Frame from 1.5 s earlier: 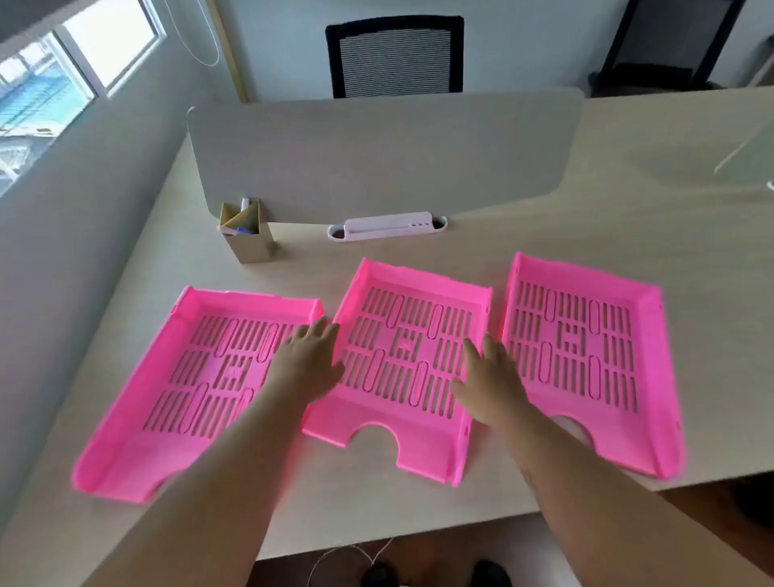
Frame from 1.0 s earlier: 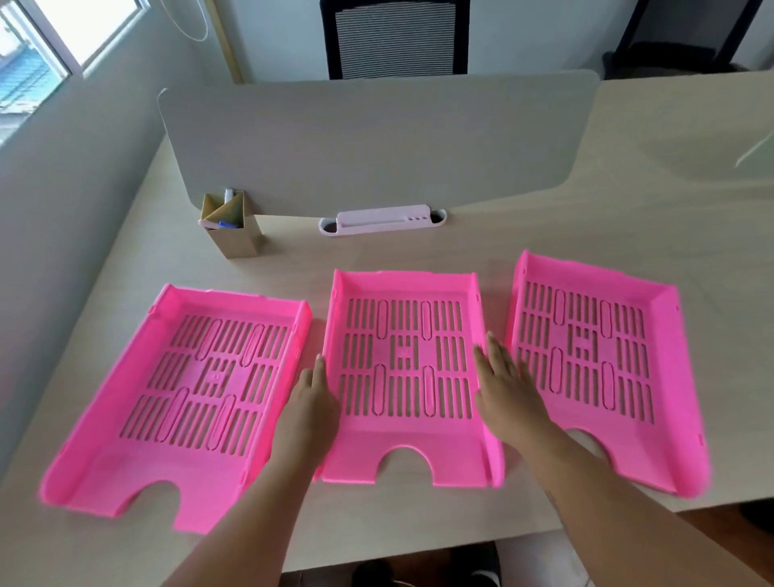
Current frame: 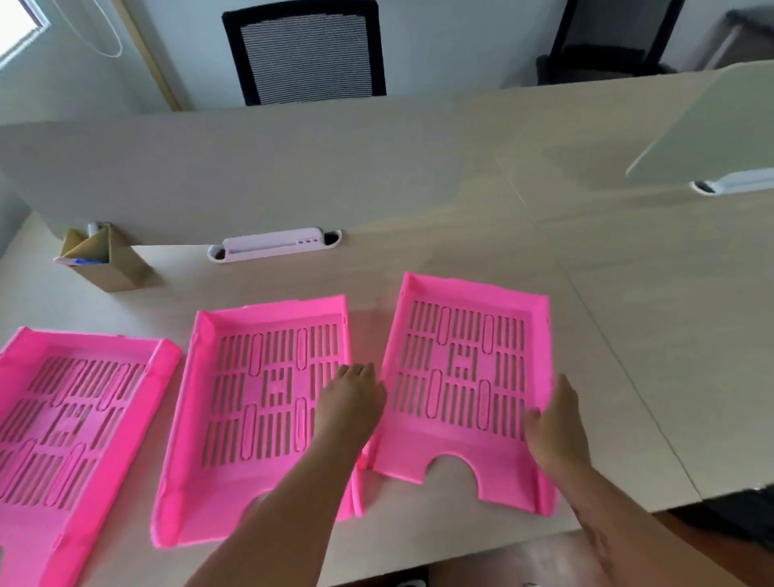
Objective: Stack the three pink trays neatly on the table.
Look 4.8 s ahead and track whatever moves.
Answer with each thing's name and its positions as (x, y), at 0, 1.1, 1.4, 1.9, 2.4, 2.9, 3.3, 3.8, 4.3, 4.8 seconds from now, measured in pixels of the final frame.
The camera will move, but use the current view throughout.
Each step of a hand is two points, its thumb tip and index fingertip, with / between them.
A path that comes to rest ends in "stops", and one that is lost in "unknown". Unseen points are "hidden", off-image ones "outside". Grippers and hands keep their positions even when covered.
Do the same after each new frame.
pink plastic letter tray: (462, 381) (266, 398) (265, 392) (263, 385) stops
pink plastic letter tray: (54, 442) (54, 442) (54, 442) (54, 442) (54, 442) (31, 446) outside (212, 347) (253, 364) (254, 357)
left hand: (377, 378)/(372, 371) (148, 435)/(152, 436) (154, 423)/(156, 429) (159, 415)/(169, 422) outside outside outside (34, 438)/(42, 458) (101, 452)/(112, 467) (112, 450)/(123, 457)
right hand: (534, 410)/(549, 382) (349, 399)/(346, 393) (343, 392)/(347, 382) (336, 387)/(344, 379) (81, 433)/(92, 397) (73, 471)/(112, 433) (47, 379)/(94, 334) (282, 359)/(300, 323) (332, 379)/(332, 341) (332, 363)/(335, 330)

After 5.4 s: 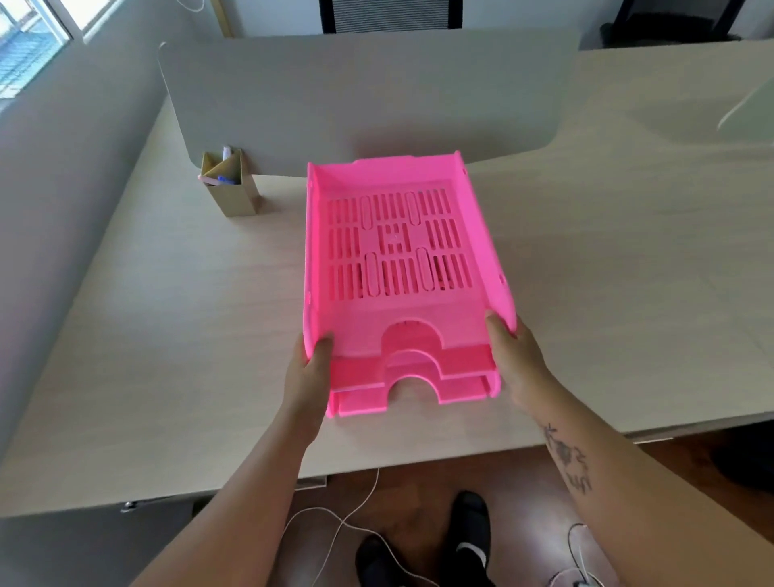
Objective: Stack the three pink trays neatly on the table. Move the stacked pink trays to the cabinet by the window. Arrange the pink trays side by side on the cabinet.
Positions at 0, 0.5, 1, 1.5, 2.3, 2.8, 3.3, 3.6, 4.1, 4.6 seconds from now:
pink plastic letter tray: (404, 317) (401, 306) (338, 243) outside hidden hidden hidden hidden hidden hidden
pink plastic letter tray: (402, 290) (396, 274) (321, 207) outside hidden hidden hidden hidden hidden hidden
pink plastic letter tray: (398, 258) (390, 238) (299, 162) outside hidden hidden hidden hidden hidden hidden
left hand: (331, 337)/(331, 324) (312, 299)/(341, 309) (239, 267)/(265, 277) unknown
right hand: (489, 316)/(481, 316) (480, 285)/(462, 298) (432, 190)/(405, 209) (138, 501)/(117, 524) unknown

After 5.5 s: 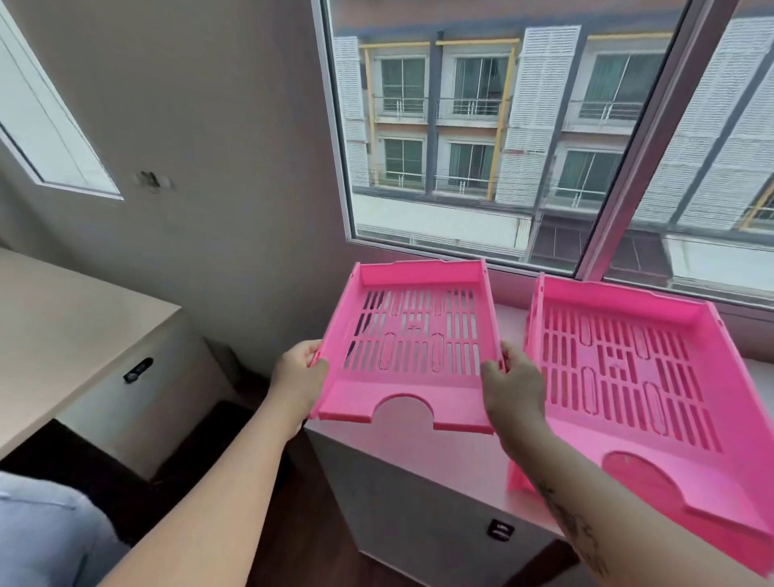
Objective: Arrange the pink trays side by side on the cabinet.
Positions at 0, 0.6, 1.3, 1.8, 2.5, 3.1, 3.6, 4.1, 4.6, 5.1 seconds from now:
pink plastic letter tray: (617, 430) (617, 430) (617, 430) (617, 430) (617, 430) (617, 430) (617, 430) (583, 381) (574, 382) (574, 382)
pink plastic letter tray: (626, 393) (626, 393) (626, 393) (626, 387) outside outside outside (768, 437) outside outside
pink plastic letter tray: (411, 341) (405, 374) (387, 365) stops
left hand: (316, 363)/(330, 344) (329, 367)/(322, 350) (527, 336)/(517, 320) (543, 385)/(535, 357) outside outside/(743, 443) (749, 482)/(700, 427) (723, 443)/(677, 402) (675, 413)/(633, 379) (509, 388)/(477, 361)
right hand: (489, 363)/(476, 346) (466, 384)/(486, 358) (716, 369)/(695, 368) outside/(768, 420) outside outside outside outside outside (656, 419)/(678, 386)

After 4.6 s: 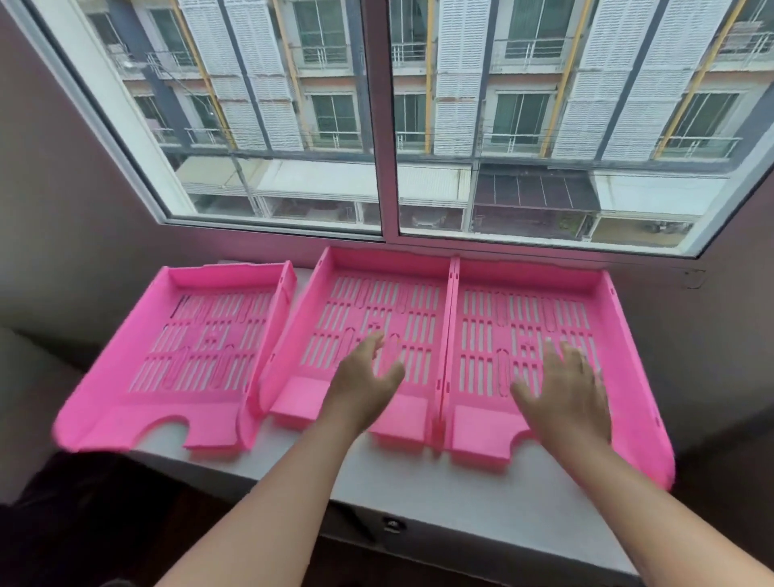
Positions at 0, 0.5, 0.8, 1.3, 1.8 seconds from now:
pink plastic letter tray: (193, 353) (195, 360) (219, 339) (234, 324) (230, 322)
left hand: (402, 362)/(383, 333) (268, 363)/(252, 338) (281, 353)/(269, 325) (286, 343)/(279, 313) (282, 348)/(273, 320)
right hand: (517, 379)/(551, 341) (411, 367)/(436, 331) (417, 371)/(435, 333) (413, 370)/(430, 336) (416, 375)/(423, 330)

